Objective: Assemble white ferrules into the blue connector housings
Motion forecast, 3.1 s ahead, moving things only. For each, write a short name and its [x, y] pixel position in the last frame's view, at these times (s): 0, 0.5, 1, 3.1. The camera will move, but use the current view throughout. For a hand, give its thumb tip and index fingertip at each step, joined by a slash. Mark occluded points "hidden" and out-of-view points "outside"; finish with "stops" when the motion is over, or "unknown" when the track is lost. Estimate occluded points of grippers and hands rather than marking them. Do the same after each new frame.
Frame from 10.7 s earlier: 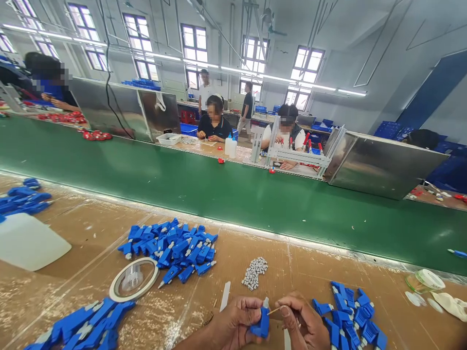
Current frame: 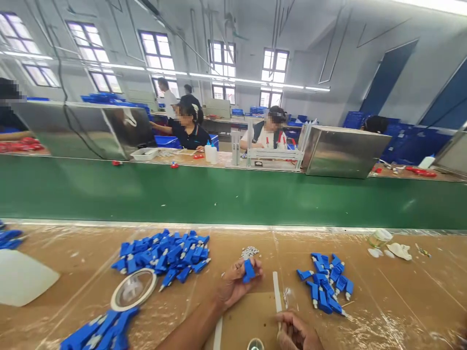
blue connector housing with white tip: [248, 270] [250, 269] [247, 271] [259, 290]
left hand: [244, 269]/[251, 265] [246, 266]/[254, 263] [245, 267]/[251, 265] [258, 279]/[262, 291]

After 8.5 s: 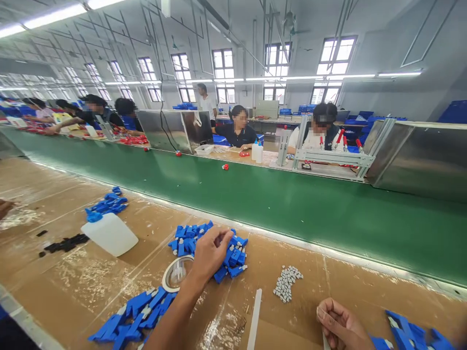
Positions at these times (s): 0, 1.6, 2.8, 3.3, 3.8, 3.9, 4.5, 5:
blue connector housing with white tip: hidden hidden outside [316, 331] [282, 302] [282, 304] [286, 310] [294, 334]
left hand: [231, 232]/[232, 237] [236, 202]/[233, 217] outside [319, 332]/[313, 325] [289, 301]/[284, 301] [290, 303]/[286, 302] [288, 303]/[289, 304] [297, 323]/[293, 335]
right hand: [316, 305]/[319, 320] [370, 302]/[368, 305] outside/[385, 340] outside unknown

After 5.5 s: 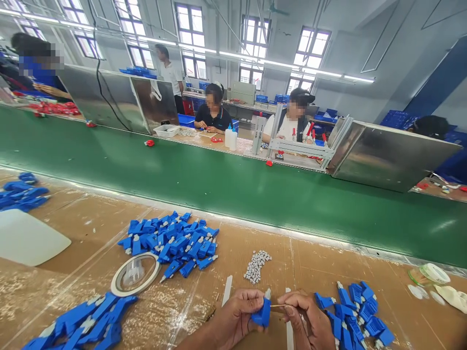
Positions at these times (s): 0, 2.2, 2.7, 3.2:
blue connector housing with white tip: [263, 310] [256, 307] [257, 303] [255, 299]
left hand: [267, 300]/[265, 311] [261, 297]/[266, 305] [260, 296]/[265, 303] [257, 288]/[261, 293]

